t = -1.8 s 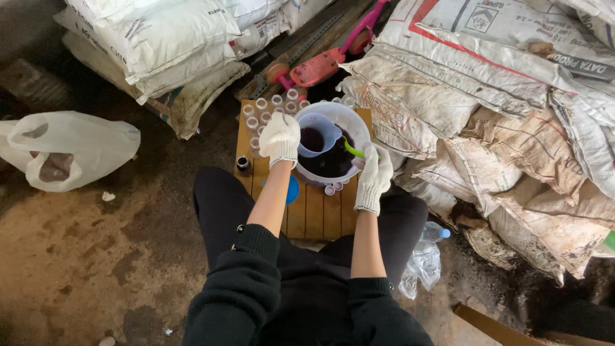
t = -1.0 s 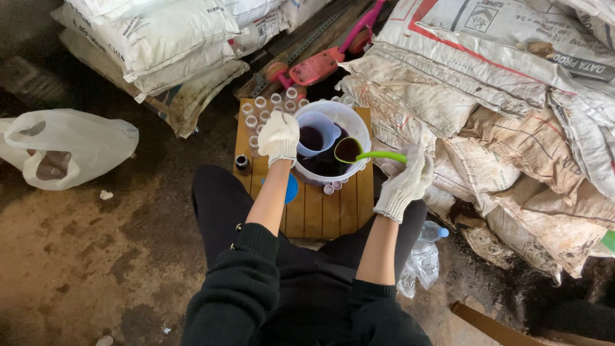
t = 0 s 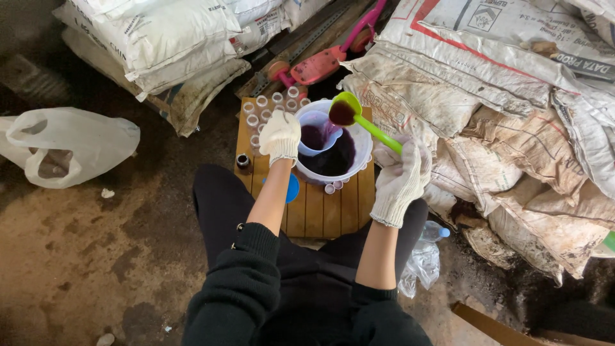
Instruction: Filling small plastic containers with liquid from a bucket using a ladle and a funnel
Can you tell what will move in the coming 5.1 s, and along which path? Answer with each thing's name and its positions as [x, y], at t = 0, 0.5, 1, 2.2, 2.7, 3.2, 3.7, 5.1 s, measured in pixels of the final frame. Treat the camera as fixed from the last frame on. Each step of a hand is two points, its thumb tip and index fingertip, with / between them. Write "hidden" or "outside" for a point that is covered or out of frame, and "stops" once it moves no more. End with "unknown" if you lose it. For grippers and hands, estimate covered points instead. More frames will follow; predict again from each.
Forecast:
green plastic ladle: [365, 123] [370, 96] [364, 115] [353, 138] [353, 157] [352, 143] [354, 154] [352, 144]
right hand: [416, 143]/[409, 143] [432, 153]/[427, 149] [405, 140]/[402, 139] [371, 147]/[371, 143] [376, 142]/[374, 142] [374, 142]/[374, 138] [375, 143]/[379, 140] [369, 145]/[377, 140]

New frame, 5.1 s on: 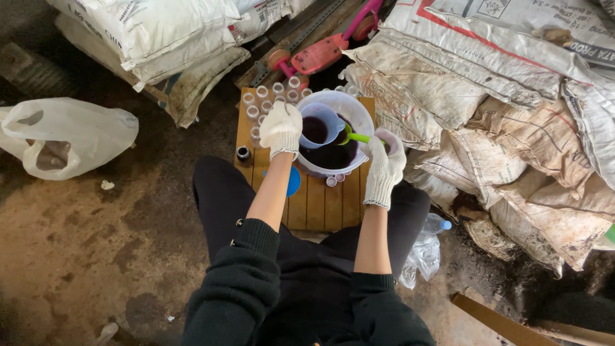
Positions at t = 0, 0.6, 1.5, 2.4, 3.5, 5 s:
green plastic ladle: [353, 136] [357, 145] [356, 138] [352, 141] [373, 126] [366, 137]
right hand: [370, 137]/[378, 132] [368, 139]/[379, 131] [365, 138]/[375, 131] [359, 144]/[369, 134] [405, 137]/[410, 134] [397, 137]/[400, 144]

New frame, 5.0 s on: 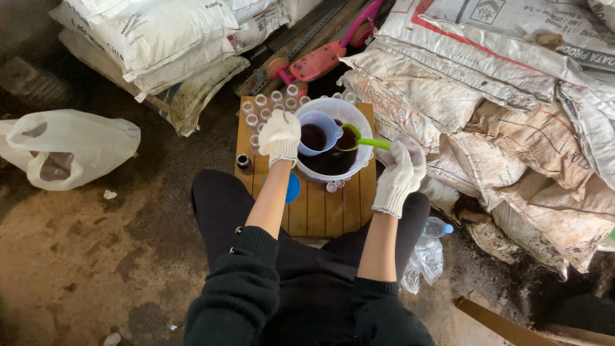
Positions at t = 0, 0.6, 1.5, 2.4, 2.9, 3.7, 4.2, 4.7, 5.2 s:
green plastic ladle: [364, 141] [367, 131] [345, 150] [371, 147] [368, 133] [366, 102] [359, 123] [351, 151] [360, 154]
right hand: [395, 141]/[397, 148] [394, 144]/[401, 143] [366, 148]/[370, 140] [422, 151]/[424, 154] [417, 153]/[429, 160] [406, 153]/[416, 149] [386, 143]/[392, 141] [367, 154]/[372, 146] [412, 149]/[417, 149]

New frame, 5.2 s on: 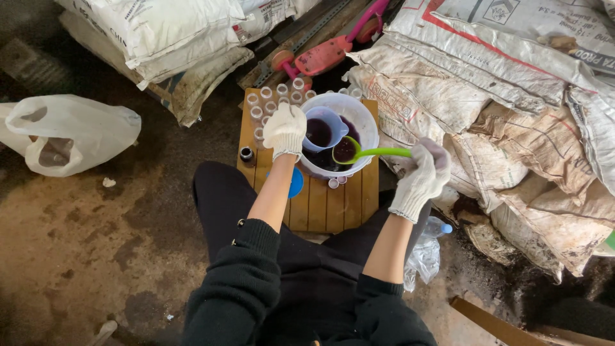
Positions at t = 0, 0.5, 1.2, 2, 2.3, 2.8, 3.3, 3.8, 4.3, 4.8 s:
green plastic ladle: [366, 152] [381, 128] [358, 133] [354, 149] [354, 150] [355, 149] [353, 149] [353, 150] [358, 149] [351, 145]
left hand: [293, 106]/[291, 115] [292, 107]/[290, 114] [292, 105]/[291, 114] [294, 105]/[291, 115] [293, 106]/[291, 115] [294, 107]/[290, 116] [292, 110]/[289, 119] [292, 110]/[288, 118] [295, 101]/[287, 114] [314, 114]/[294, 117]
right hand: [419, 149]/[424, 148] [415, 145]/[426, 147] [373, 144]/[376, 138] [360, 147]/[367, 144] [360, 148]/[366, 145] [360, 146]/[367, 142] [358, 148]/[365, 143] [358, 148]/[365, 143] [373, 143]/[380, 137] [355, 142]/[362, 137]

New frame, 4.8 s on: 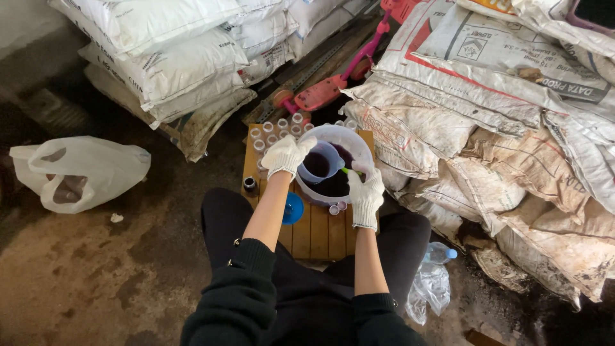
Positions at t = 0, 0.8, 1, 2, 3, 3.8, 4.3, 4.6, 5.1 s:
green plastic ladle: [346, 171] [345, 172] [344, 172] [353, 175] [351, 169] [362, 176] [376, 157] [380, 151] [351, 166]
right hand: [350, 168]/[355, 163] [350, 170]/[355, 163] [351, 171]/[355, 163] [390, 166]/[393, 163] [360, 169]/[364, 163] [397, 170]/[402, 170] [395, 178]/[409, 175] [391, 170]/[404, 177] [359, 169]/[365, 168]

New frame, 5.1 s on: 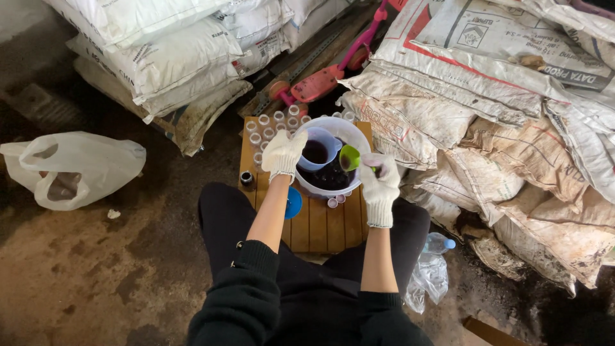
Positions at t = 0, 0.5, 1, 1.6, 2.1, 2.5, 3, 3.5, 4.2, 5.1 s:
green plastic ladle: [352, 159] [358, 170] [368, 163] [368, 129] [355, 123] [333, 152] [332, 159] [345, 133] [340, 130] [329, 161]
left hand: [304, 134]/[291, 142] [307, 129]/[293, 141] [289, 130]/[289, 140] [286, 136]/[285, 145] stops
right hand: [359, 162]/[366, 161] [379, 168]/[386, 160] [416, 168]/[429, 177] [441, 179]/[433, 176] [390, 174]/[416, 175] [352, 172]/[356, 166] [368, 162]/[380, 173] [380, 164]/[397, 167] [370, 170]/[387, 169] [363, 170]/[378, 170]

